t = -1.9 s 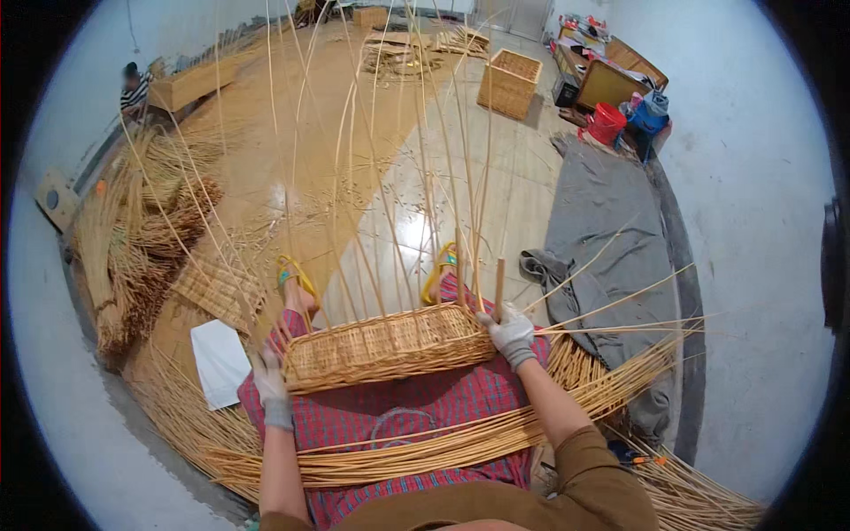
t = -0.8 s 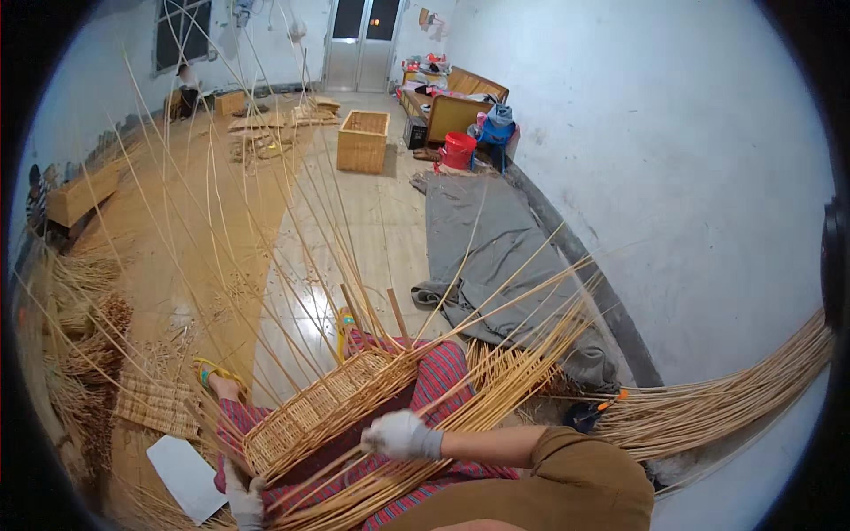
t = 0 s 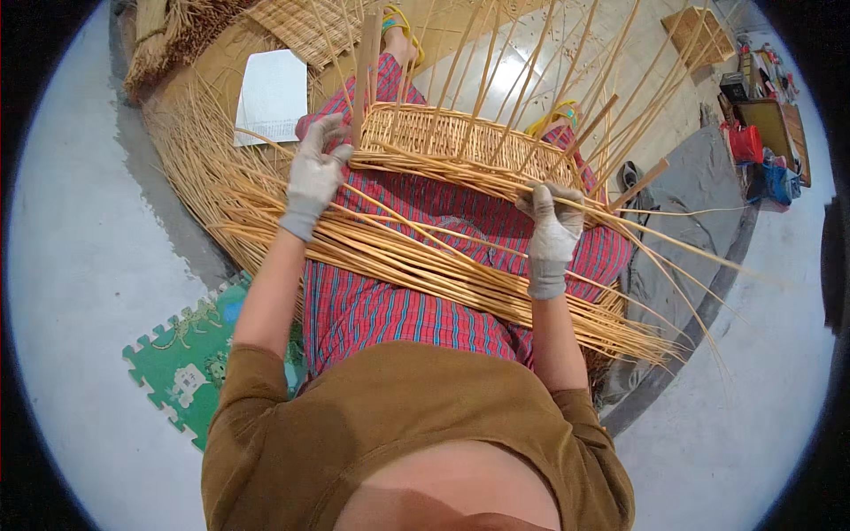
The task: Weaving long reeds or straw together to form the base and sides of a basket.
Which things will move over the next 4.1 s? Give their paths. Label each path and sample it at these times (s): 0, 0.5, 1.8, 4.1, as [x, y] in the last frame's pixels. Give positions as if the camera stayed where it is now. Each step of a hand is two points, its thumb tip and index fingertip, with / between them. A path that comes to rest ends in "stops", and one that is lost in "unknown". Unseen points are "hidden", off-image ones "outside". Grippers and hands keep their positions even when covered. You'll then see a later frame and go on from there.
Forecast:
rectangular wicker basket in progress: [467, 153] [468, 154] [484, 162] [487, 160]
long thin reed: [564, 202] [544, 206] [634, 166] [570, 193]
left hand: [358, 151]/[354, 129] [353, 156]/[353, 135] [389, 165]/[388, 162] [487, 181]/[522, 199]
right hand: [535, 192]/[543, 191] [519, 195]/[525, 196] [483, 166]/[488, 164] [512, 174]/[510, 172]

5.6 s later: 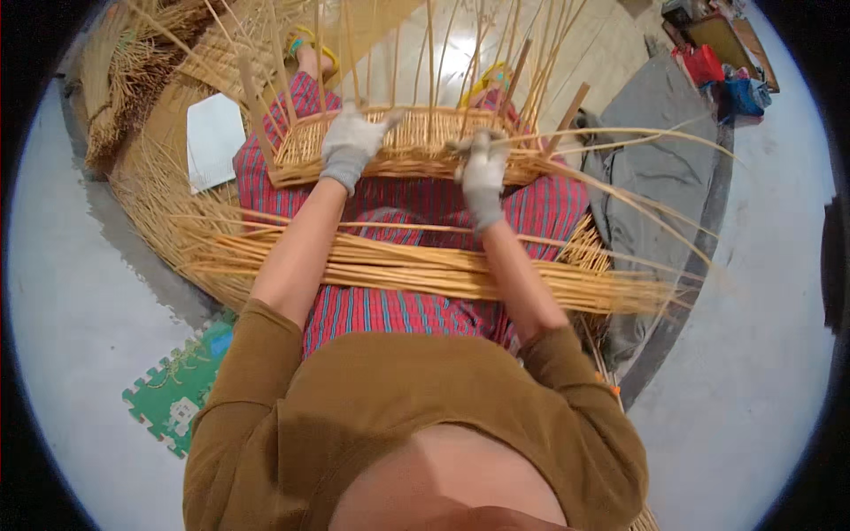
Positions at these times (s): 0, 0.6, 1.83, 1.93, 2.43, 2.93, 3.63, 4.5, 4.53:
rectangular wicker basket in progress: [414, 142] [403, 145] [402, 143] [400, 147] [385, 147] [399, 140] [393, 138] stops
long thin reed: [545, 134] [470, 97] [562, 162] hidden hidden hidden hidden hidden hidden
long thin reed: [438, 228] [438, 228] [438, 228] [438, 228] [471, 182] [361, 407] [426, 181] [427, 121] [432, 147]
left hand: [396, 112]/[355, 99] [441, 142]/[437, 145] [492, 156]/[488, 129] [448, 168]/[450, 143] [291, 193]/[301, 186] [284, 180]/[276, 158] [255, 122]/[286, 144] [303, 162]/[294, 158] [303, 163]/[292, 160]
right hand: [479, 132]/[476, 130] [468, 78]/[477, 45] [511, 161]/[524, 144] [462, 186]/[474, 157] [399, 181]/[390, 174] [240, 285]/[234, 262] [362, 174]/[364, 172] [357, 132]/[356, 118] [385, 148]/[387, 137]

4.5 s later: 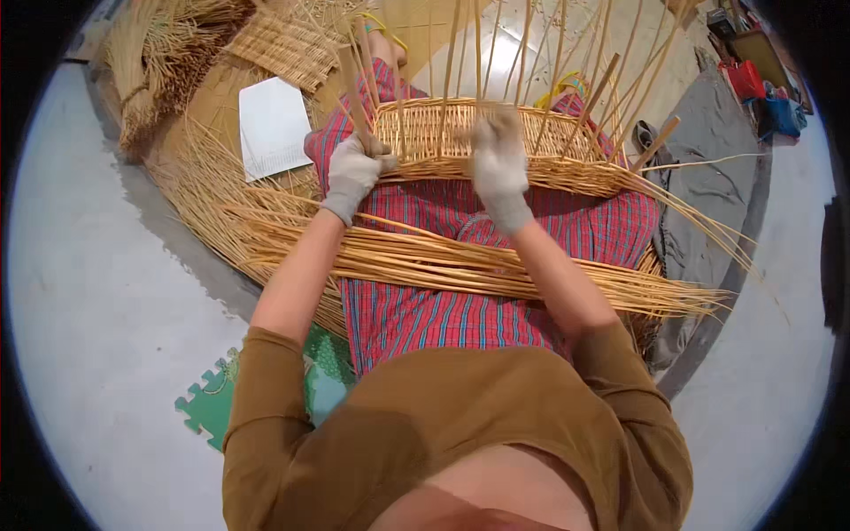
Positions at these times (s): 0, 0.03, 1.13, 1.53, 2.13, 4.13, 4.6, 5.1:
rectangular wicker basket in progress: [489, 143] [485, 143] [507, 151] [503, 149] [501, 148] [505, 145] [487, 145] [495, 146]
long thin reed: [505, 122] [506, 148] [605, 153] [603, 156] [605, 154] [640, 169] [577, 87] [666, 185]
left hand: [390, 157]/[380, 152] [391, 158]/[378, 154] [405, 136]/[380, 139] [408, 135]/[384, 143] [403, 134]/[379, 139] [464, 127]/[430, 104] [504, 144]/[491, 149] [559, 142]/[551, 142]
right hand: [459, 133]/[458, 118] [486, 153]/[488, 142] [686, 483]/[663, 483] [697, 503]/[678, 496] [662, 508]/[647, 488] [574, 147]/[574, 146] [555, 90]/[562, 59] [610, 164]/[618, 162]

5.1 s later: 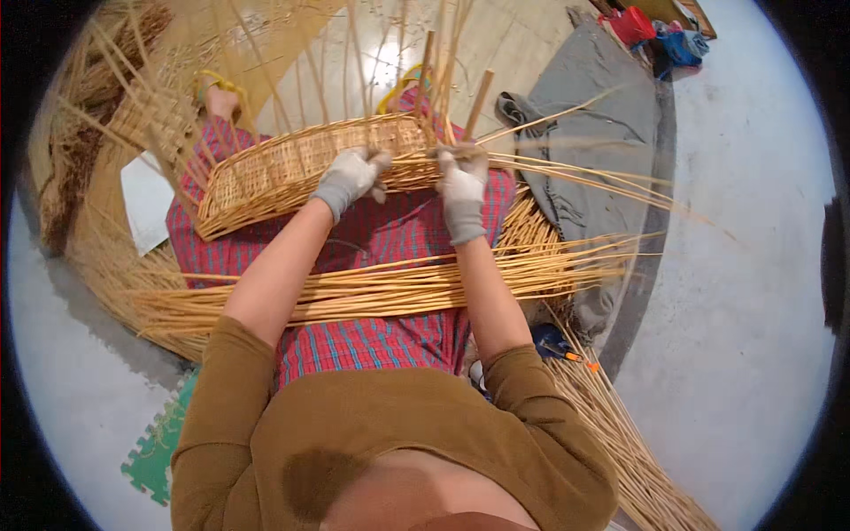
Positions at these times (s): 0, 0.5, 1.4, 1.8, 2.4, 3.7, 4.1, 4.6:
rectangular wicker basket in progress: [321, 169] [333, 171] [352, 165] [319, 182] [323, 289] [344, 173] [331, 173] [331, 173]
long thin reed: [498, 149] [562, 166] [584, 170] hidden hidden hidden hidden hidden
long thin reed: hidden hidden hidden hidden hidden [355, 266] [475, 232] [571, 287]
left hand: [375, 145]/[372, 147] [389, 151]/[370, 130] [292, 148]/[261, 119] [163, 257]/[178, 252] [253, 427]/[125, 369] [348, 176]/[371, 151] [227, 251]/[228, 234] [331, 272]/[323, 265]
right hand: [442, 148]/[452, 143] [489, 154]/[494, 149] [438, 175]/[450, 129] [458, 164]/[467, 126] [363, 306]/[408, 249] [385, 270]/[388, 252] [592, 238]/[613, 226] [547, 270]/[550, 259]

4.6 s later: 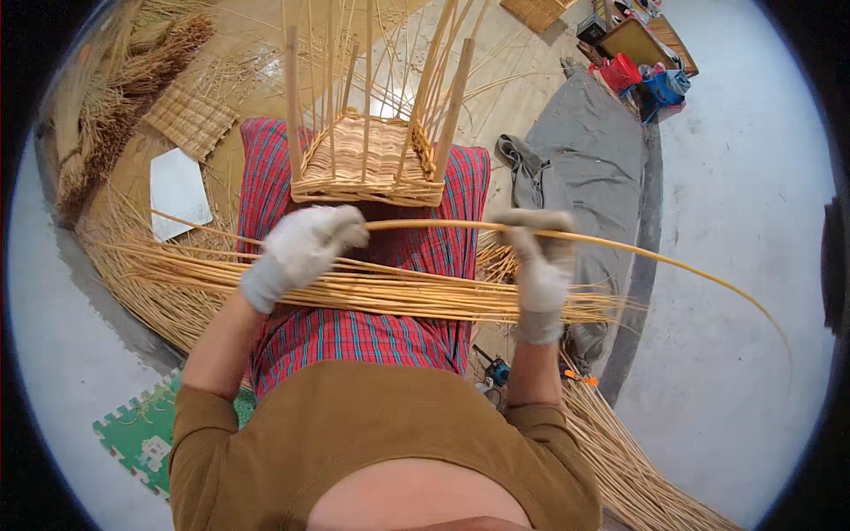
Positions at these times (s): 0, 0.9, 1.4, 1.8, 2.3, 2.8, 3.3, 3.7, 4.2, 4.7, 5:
rectangular wicker basket in progress: [368, 162] [367, 155] [364, 153] [369, 163] [358, 163] [344, 168] [370, 165] [380, 168] [365, 162] stops
long thin reed: [564, 236] [594, 199] [453, 32] [537, 173] [563, 140] [241, 293] [395, 49] [460, 89] hidden hidden hidden
long thin reed: hidden hidden hidden hidden hidden hidden hidden hidden [362, 249] [472, 217] [538, 219]
left hand: [365, 234]/[355, 232] [409, 168]/[391, 173] [406, 169]/[385, 165] [400, 185]/[393, 157] [399, 203]/[419, 151] [404, 190]/[391, 142] [421, 77]/[403, 76] [470, 97]/[463, 78] [230, 233]/[229, 219] [343, 222]/[348, 216] [293, 176]/[303, 167]
right hand: [544, 224]/[545, 216] [530, 184]/[530, 184] [440, 50]/[451, 17] [533, 154]/[515, 152] [539, 155]/[512, 160] [393, 179]/[395, 156] [394, 168]/[418, 167] [422, 153]/[432, 143] [389, 253]/[390, 252] [432, 215]/[437, 199] [462, 192]/[466, 192]

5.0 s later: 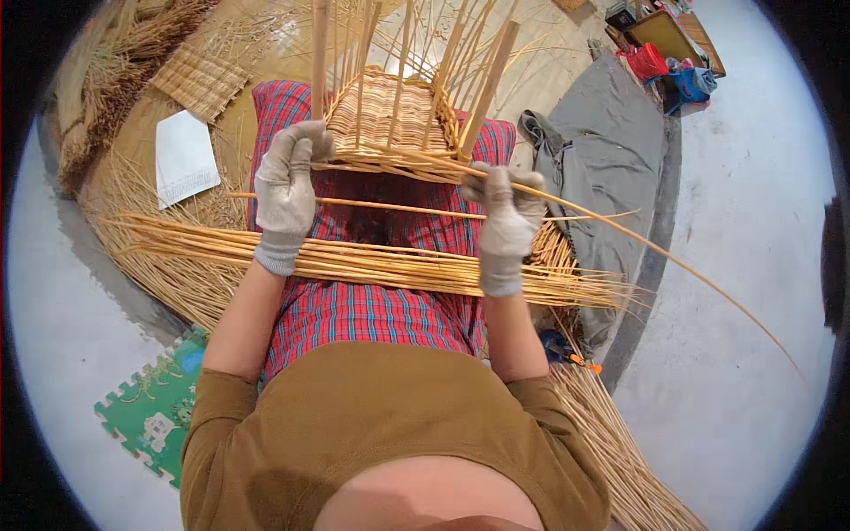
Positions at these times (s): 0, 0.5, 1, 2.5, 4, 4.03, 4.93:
long thin reed: [571, 206] [568, 188] [561, 180] [584, 179] [619, 201] [618, 200] [589, 232]
long thin reed: [425, 210] [425, 210] [425, 210] [549, 190] [433, 57] [440, 79] [606, 188]
left hand: [312, 141]/[323, 132] [405, 153]/[392, 133] [401, 153]/[390, 147] [308, 161]/[298, 139] [374, 135]/[374, 150] [374, 136]/[373, 151] [429, 128]/[421, 127]
right hand: [494, 169]/[497, 170] [460, 165]/[463, 170] [485, 158]/[488, 154] [539, 175]/[536, 167] [438, 57]/[450, 28] [456, 77]/[459, 49] [514, 161]/[522, 174]

